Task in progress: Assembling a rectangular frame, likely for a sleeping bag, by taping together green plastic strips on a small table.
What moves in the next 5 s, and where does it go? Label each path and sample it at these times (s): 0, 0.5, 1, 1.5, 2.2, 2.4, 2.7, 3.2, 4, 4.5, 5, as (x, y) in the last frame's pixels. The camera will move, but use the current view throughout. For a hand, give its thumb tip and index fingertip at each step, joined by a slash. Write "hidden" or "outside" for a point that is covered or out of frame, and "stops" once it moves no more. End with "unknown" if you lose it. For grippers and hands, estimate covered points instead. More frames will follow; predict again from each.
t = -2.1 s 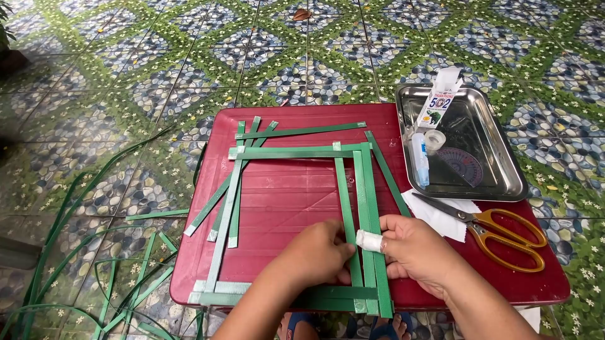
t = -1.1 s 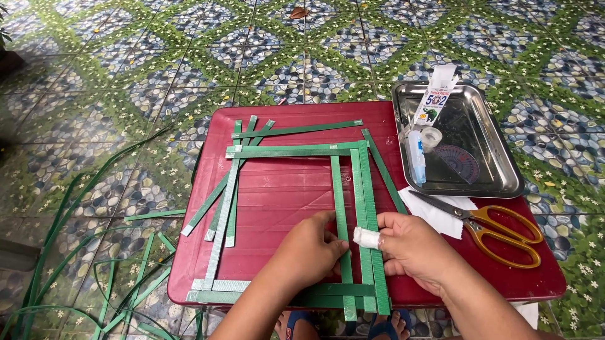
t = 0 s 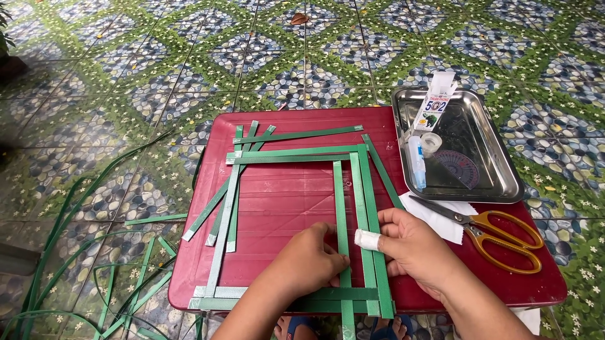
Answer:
green plastic strip frame: (291, 229) (289, 231) (290, 229) (289, 228) (288, 234) (288, 234) (287, 237) (289, 235) (306, 247) (306, 231) (222, 270)
green plastic strip: (342, 244) (343, 245) (342, 243) (344, 249) (345, 251) (346, 251) (350, 255) (354, 261) (365, 263) (368, 248) (363, 215)
left hand: (344, 261)/(340, 235) (349, 261)/(342, 238) (343, 255)/(332, 226) (350, 228)/(349, 219) (348, 237)/(334, 216) (352, 241)/(336, 216) (353, 243)/(344, 222) (359, 222)/(359, 217) (387, 266)/(386, 267) (393, 261)/(388, 258) (398, 300)/(390, 250)
right hand: (371, 238)/(367, 226) (369, 238)/(365, 224) (365, 237)/(363, 223) (367, 234)/(361, 225) (364, 236)/(363, 231) (371, 236)/(362, 230) (373, 239)/(364, 231) (375, 235)/(366, 235) (454, 169)/(394, 166) (408, 199)/(384, 176) (425, 267)/(401, 229)

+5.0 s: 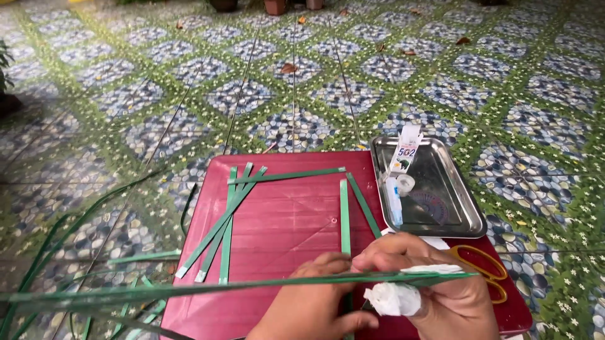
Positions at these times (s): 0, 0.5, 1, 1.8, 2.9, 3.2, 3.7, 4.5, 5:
green plastic strip frame: (227, 297) (381, 321) (375, 307) (383, 313) (382, 313) (381, 313) (381, 313) outside outside
green plastic strip: (346, 250) (345, 236) (348, 236) (349, 240) (348, 236) (347, 237) (346, 235) (383, 258) (477, 203)
left hand: (379, 329)/(371, 282) (364, 301)/(368, 290) (365, 302)/(372, 290) (365, 304)/(370, 292) (363, 303)/(368, 289) (363, 302)/(368, 289) (360, 296)/(365, 287) outside/(387, 291) outside/(374, 317)
right hand: (391, 291)/(373, 260) outside outside outside outside outside outside outside unknown

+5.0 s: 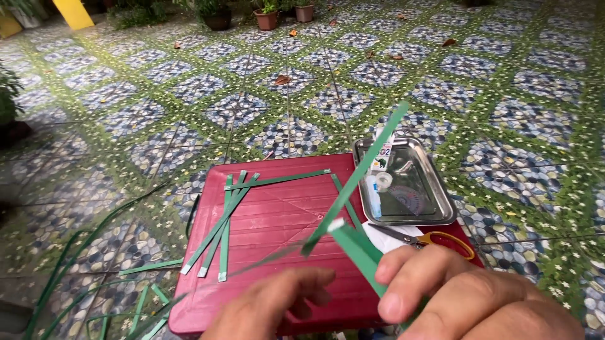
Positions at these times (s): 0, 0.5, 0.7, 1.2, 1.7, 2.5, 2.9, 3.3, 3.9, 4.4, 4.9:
green plastic strip frame: (312, 274) (278, 214) (265, 200) (238, 142) (343, 136) (401, 193) (414, 203) (409, 217) (412, 220) (395, 201) (405, 202)
green plastic strip: (357, 178) (429, 115) (400, 118) (349, 123) (410, 198) hidden hidden hidden hidden hidden hidden
left hand: (334, 338)/(333, 280) (358, 304)/(361, 265) (347, 292)/(343, 267) (309, 259)/(285, 285) (310, 267)/(318, 253) (316, 263)/(320, 249) (318, 262)/(319, 248) (314, 266)/(317, 247) (316, 271)/(318, 262) (309, 268)/(331, 265) (307, 262)/(305, 236)
right hand: outside (359, 300)/(367, 294) (351, 275)/(349, 277) (346, 230)/(329, 210) (353, 242)/(350, 231) (354, 246)/(352, 238) (356, 244)/(354, 233) (358, 244)/(358, 235) (368, 240)/(371, 242) (363, 253)/(368, 239) (362, 239)/(361, 233)

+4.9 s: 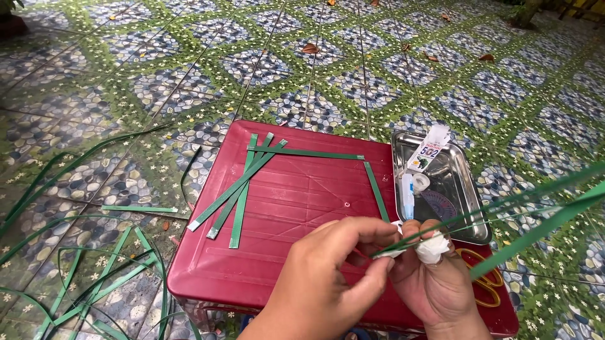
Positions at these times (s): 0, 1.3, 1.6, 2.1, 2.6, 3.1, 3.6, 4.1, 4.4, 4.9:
green plastic strip frame: (525, 219) (312, 79) (286, 76) (216, 46) (274, 70) (274, 67) (377, 166) (502, 150) (496, 149) (460, 153)
green plastic strip: hidden (408, 204) (386, 234) (401, 216) (395, 217) (392, 218) (366, 214) (362, 208) (342, 200) (284, 173)
green plastic strip: (382, 208) (382, 208) (382, 208) (382, 208) (382, 208) (382, 208) (382, 208) (403, 240) (363, 202) (315, 182)
left hand: (385, 261)/(393, 230) (262, 194)/(261, 201) (229, 182)/(229, 186) (196, 173)/(199, 180) (267, 189)/(265, 200) (259, 193)/(261, 197) (332, 257)/(334, 261) (416, 273)/(390, 230) (352, 245)/(347, 214) (278, 203)/(278, 176)
right hand: (423, 244)/(423, 236) (408, 231)/(387, 230) (382, 269)/(380, 287) (440, 264)/(435, 295) unknown

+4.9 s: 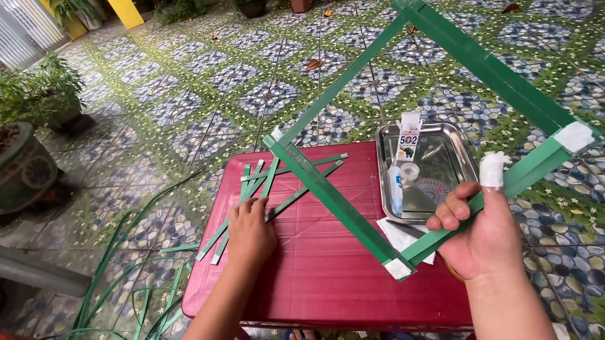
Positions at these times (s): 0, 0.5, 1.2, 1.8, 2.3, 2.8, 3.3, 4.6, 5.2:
green plastic strip frame: (421, 137) (412, 143) (298, 247) (288, 240) stops
green plastic strip: (298, 195) (300, 179) (288, 187) stops
green plastic strip: (236, 210) (242, 215) (250, 222) stops
yellow-handled scissors: (452, 267) (452, 267) (452, 267) (452, 267) (452, 267) (443, 246) (435, 253) (442, 180) (454, 190)
white cloth pieces: (406, 238) (406, 238) (406, 238) (406, 238) (406, 238) (406, 238) (406, 238) (418, 256) (420, 250)
left hand: (268, 221)/(265, 197) (291, 186)/(275, 182) (217, 227)/(236, 217) (229, 217)/(220, 198) (293, 247)/(301, 237) (301, 253)/(311, 249) (303, 258)/(312, 255) (416, 281)/(395, 241) (420, 252)/(412, 242)
right hand: (484, 175)/(466, 195) (483, 170)/(458, 196) (353, 214)/(350, 219) (364, 227)/(359, 213) (364, 250)/(359, 240) (462, 260)/(464, 249) (473, 267)/(460, 265) (451, 194)/(462, 203) (491, 180)/(490, 182)

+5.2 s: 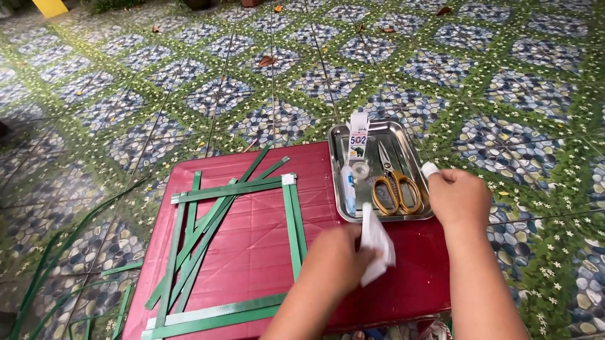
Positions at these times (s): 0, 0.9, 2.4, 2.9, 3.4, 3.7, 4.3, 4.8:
green plastic strip frame: (232, 253) (232, 253) (232, 253) (232, 253) (232, 253) (232, 253) (276, 256) (345, 252)
green plastic strip: (227, 203) (227, 203) (227, 203) (227, 203) (227, 203) (227, 203) (227, 203) (243, 217)
green plastic strip: (241, 192) (241, 192) (241, 192) (241, 192) (241, 192) (241, 192) (241, 192) (263, 198)
green plastic strip: (193, 241) (193, 241) (193, 241) (193, 241) (193, 241) (193, 241) (193, 241) (216, 247)
white cloth pieces: (376, 246) (497, 334) (497, 334) (497, 334) hidden hidden hidden hidden
steel tray with supplies: (380, 172) (381, 175) outside (475, 327) (474, 298) hidden hidden hidden
left hand: (375, 253)/(368, 242) (334, 187)/(337, 188) outside (357, 330)/(373, 329) (269, 248)/(260, 234) (179, 265)/(151, 252) (209, 264)/(202, 251) (242, 246)/(219, 225)
right hand: (435, 176)/(433, 177) (431, 185)/(434, 185) outside outside (554, 209)/(533, 193) (338, 192)/(336, 184) (340, 241)/(335, 237) (381, 231)/(388, 225)

